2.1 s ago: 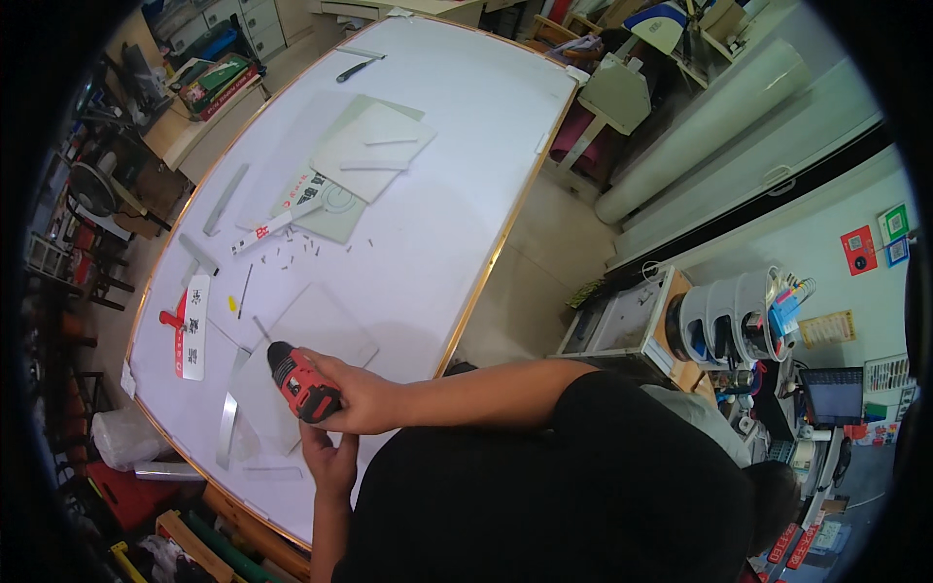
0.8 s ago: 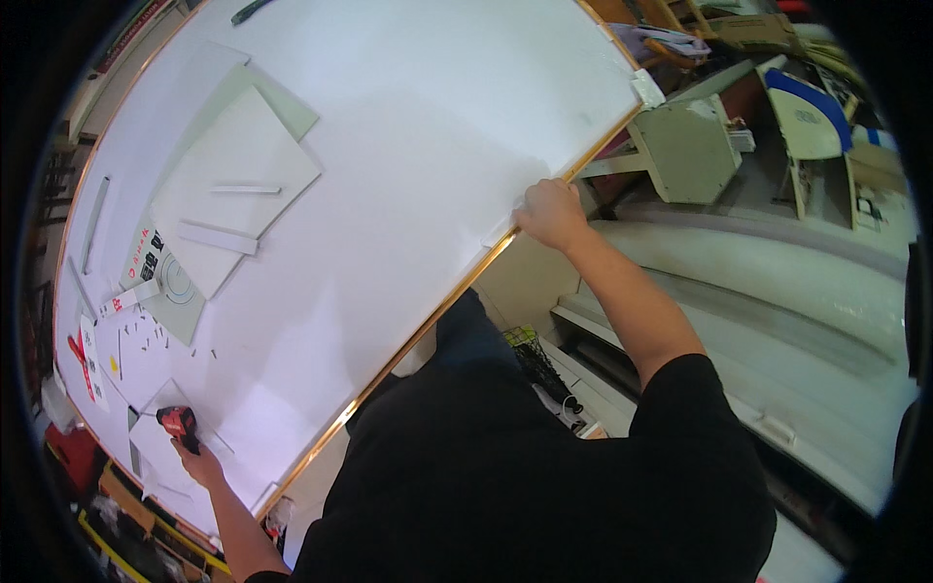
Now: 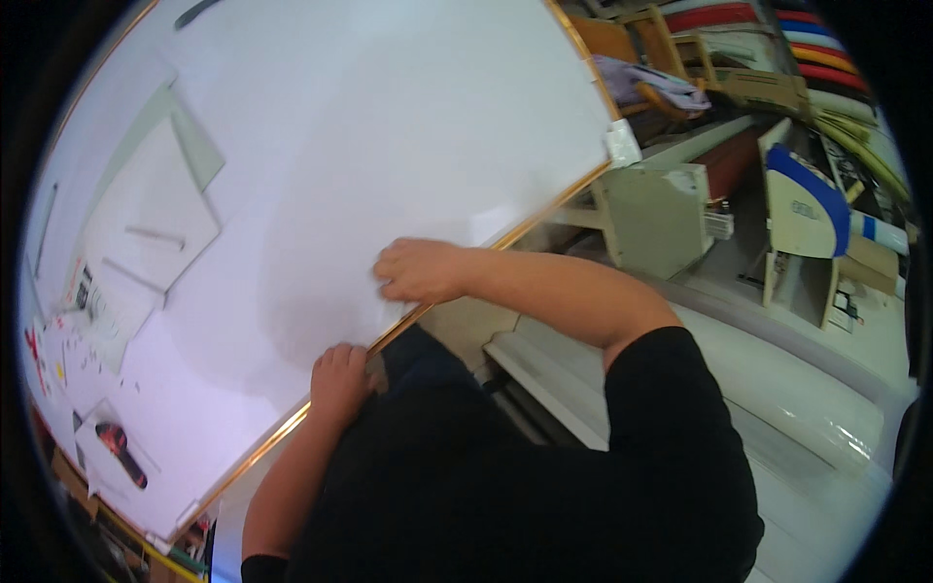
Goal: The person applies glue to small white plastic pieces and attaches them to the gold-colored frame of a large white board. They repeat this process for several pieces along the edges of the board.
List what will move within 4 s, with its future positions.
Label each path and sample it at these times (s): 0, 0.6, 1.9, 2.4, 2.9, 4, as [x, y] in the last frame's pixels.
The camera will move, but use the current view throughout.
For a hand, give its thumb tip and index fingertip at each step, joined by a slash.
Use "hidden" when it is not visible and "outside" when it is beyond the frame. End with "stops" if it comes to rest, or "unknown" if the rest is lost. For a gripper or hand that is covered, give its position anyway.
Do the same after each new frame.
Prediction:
small white plastic strip: [394, 306] [406, 292] [362, 337] [365, 345] [367, 351] [380, 330]
left hand: [369, 373]/[360, 354] [361, 365]/[360, 352] [348, 379]/[345, 370] [351, 380]/[349, 369] [351, 379]/[348, 361] [365, 359]/[358, 342]
right hand: [406, 305]/[400, 295] [434, 286]/[420, 273] [389, 333]/[371, 320] [386, 333]/[373, 326] [392, 351]/[382, 339] [396, 313]/[395, 296]

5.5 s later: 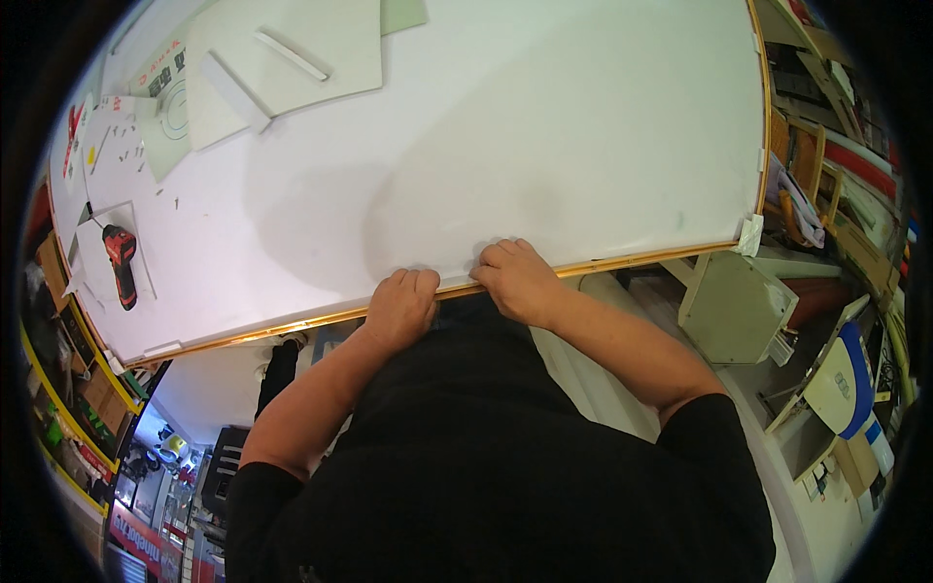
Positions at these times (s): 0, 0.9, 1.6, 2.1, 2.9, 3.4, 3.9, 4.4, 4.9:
small white plastic strip: [456, 281] [465, 277] [462, 274] [466, 267] [452, 260] [458, 193] [208, 289] [202, 377] [169, 385]
translucent glue squeeze bottle: [95, 281] [95, 281] [95, 281] [95, 281] [95, 281] [95, 281] [95, 281] [84, 263] [76, 309]
left hand: [428, 303]/[431, 284] [425, 310]/[420, 288] [364, 335]/[364, 336] [345, 338]/[339, 330] [424, 278]/[423, 266] [427, 269]/[412, 245] [223, 289]/[210, 282] [205, 379]/[203, 373] [173, 402]/[171, 379]
right hand: [489, 281]/[478, 276] [534, 269]/[531, 253] [491, 282]/[479, 262] [482, 257]/[485, 246] [479, 257]/[450, 256] [488, 223]/[445, 156] [228, 307]/[171, 293] [91, 276]/[80, 247] [84, 322]/[83, 299]

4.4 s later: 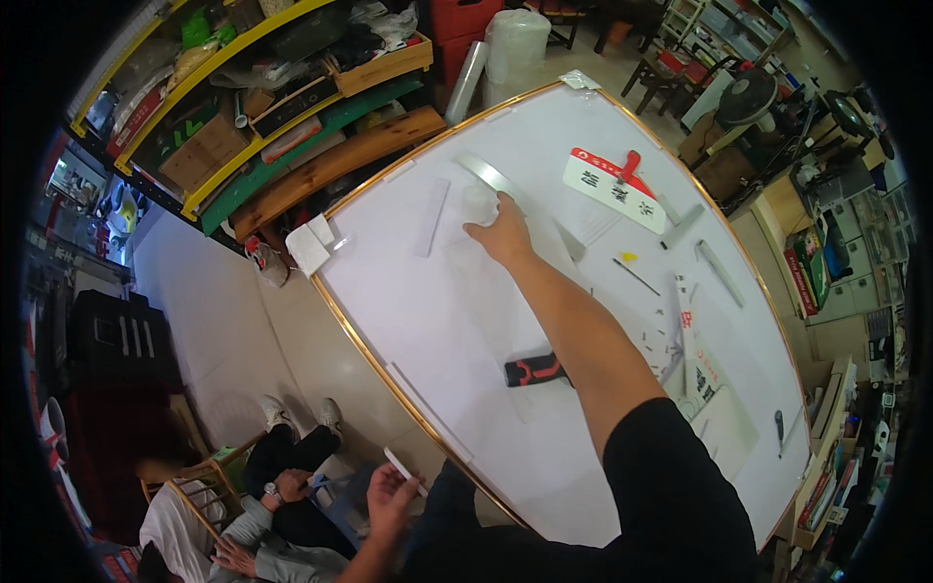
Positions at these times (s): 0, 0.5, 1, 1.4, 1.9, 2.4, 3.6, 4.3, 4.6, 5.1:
small white plastic strip: [404, 471] [404, 451] [609, 549] [685, 574] outside outside stops
translucent glue squeeze bottle: [483, 208] [526, 278] outside outside outside outside outside outside outside outside
left hand: [415, 483]/[403, 466] [391, 469]/[408, 448] [593, 565]/[611, 550] outside/[683, 576] outside outside stops
right hand: [468, 225]/[500, 197] [506, 299]/[511, 273] outside/[682, 570] outside outside outside outside outside outside outside

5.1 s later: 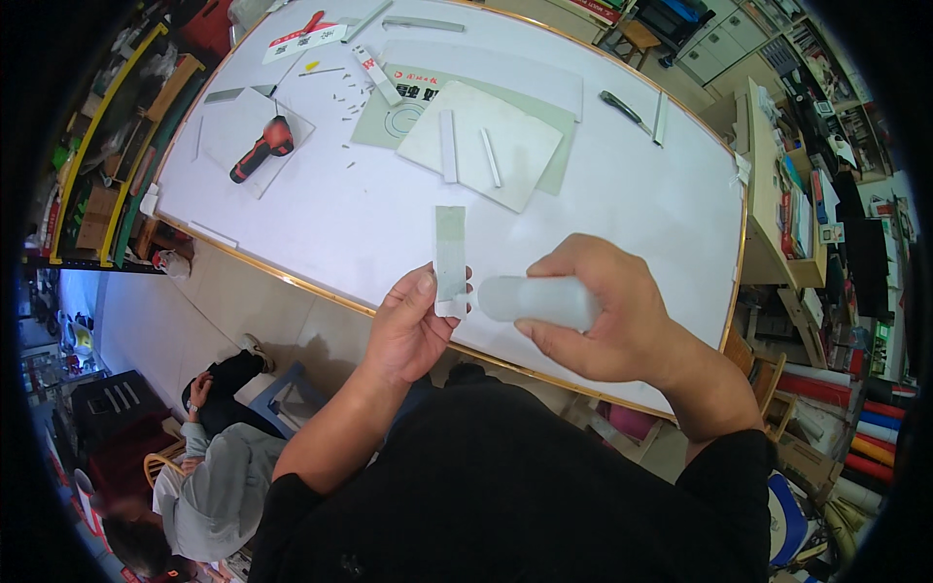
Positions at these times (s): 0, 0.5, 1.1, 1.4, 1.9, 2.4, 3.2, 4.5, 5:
small white plastic strip: [450, 261] [455, 274] [451, 282] [454, 282] [448, 265] [444, 263] [412, 287] [396, 227] [341, 266]
translucent glue squeeze bottle: [534, 300] [550, 282] [560, 238] [557, 240] [555, 274] [558, 302] [541, 249] [535, 233] [535, 233]
left hand: [418, 273]/[451, 265] [425, 282]/[454, 278] [426, 286]/[452, 291] [434, 282]/[455, 294] [422, 274]/[447, 277] [420, 271]/[441, 278] [393, 294]/[410, 294] [384, 234]/[401, 232] [327, 280]/[347, 276]
right hand: [535, 326]/[538, 280] [547, 305]/[558, 259] [554, 262]/[569, 225] [554, 261]/[569, 225] [551, 297]/[567, 253] [555, 324]/[565, 278] [532, 264]/[540, 242] [622, 126]/[623, 116] [610, 99]/[603, 85]

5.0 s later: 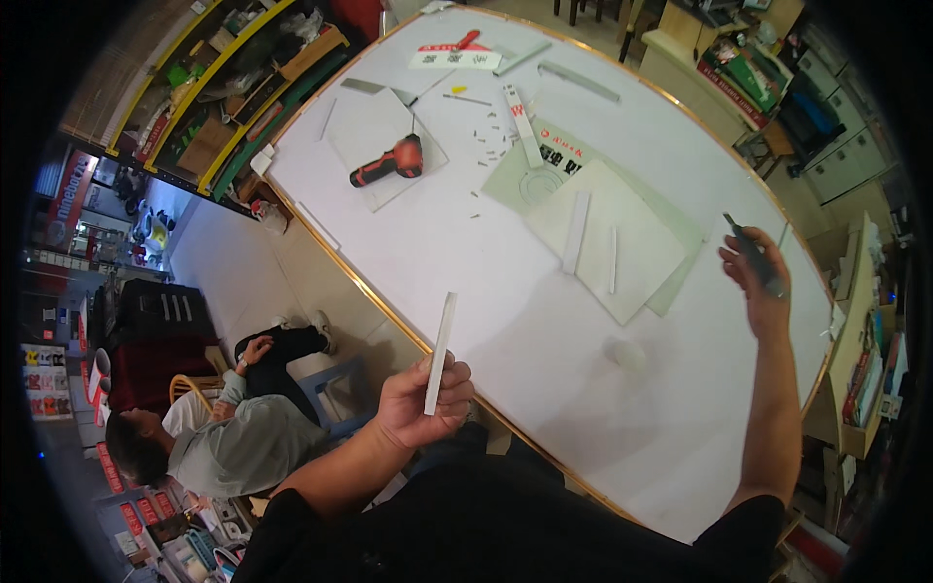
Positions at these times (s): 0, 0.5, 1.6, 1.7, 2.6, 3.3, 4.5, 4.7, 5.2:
small white plastic strip: [439, 353] [345, 393] [382, 427] [377, 435] [397, 403] [449, 384] [387, 377] [389, 393] [403, 407]
translucent glue squeeze bottle: [627, 354] [627, 354] [627, 354] [627, 354] [627, 354] [630, 355] [381, 543] [400, 540] [469, 521]
black utility knife: [755, 258] [376, 462] [382, 448] [383, 448] [545, 402] [633, 412] stops
left hand: [422, 361]/[442, 365] [329, 400]/[345, 405] [362, 423]/[385, 428] [357, 433]/[384, 435] [371, 409]/[389, 406] [430, 388]/[446, 395] [366, 378]/[386, 386] [367, 395]/[388, 397] [381, 410]/[401, 408]
right hand: [746, 250]/[743, 227] [452, 431]/[456, 360] [471, 398]/[434, 367] [475, 397]/[437, 368] [547, 403]/[553, 389] [610, 355]/[632, 331] [463, 494]/[452, 464] [475, 480]/[465, 451] [511, 448]/[515, 413]

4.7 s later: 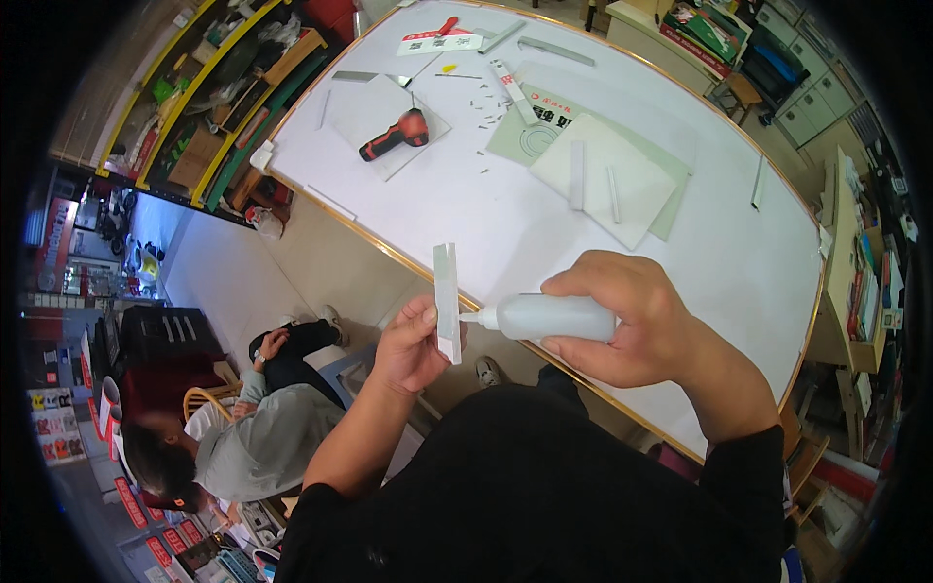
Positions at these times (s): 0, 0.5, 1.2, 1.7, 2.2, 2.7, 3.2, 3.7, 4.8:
small white plastic strip: [448, 303] [464, 313] [471, 297] [471, 300] [475, 297] [475, 294] [458, 316] [441, 335] [457, 353]
translucent glue squeeze bottle: [550, 318] [579, 268] [582, 257] [571, 285] [580, 292] [568, 321] [634, 265] [590, 321] [548, 264]
left hand: [427, 309]/[446, 308] [442, 319]/[462, 315] [448, 313]/[455, 303] [449, 316]/[456, 306] [452, 313]/[458, 304] [453, 310]/[458, 301] [411, 325]/[430, 306] [384, 336]/[411, 325] [399, 355]/[432, 345]
right hand: [559, 340]/[554, 294] [587, 296]/[590, 247] [589, 283]/[586, 232] [577, 313]/[576, 269] [586, 319]/[583, 275] [579, 342]/[568, 300] [640, 294]/[633, 229] [601, 373]/[581, 301] [546, 302]/[539, 235]

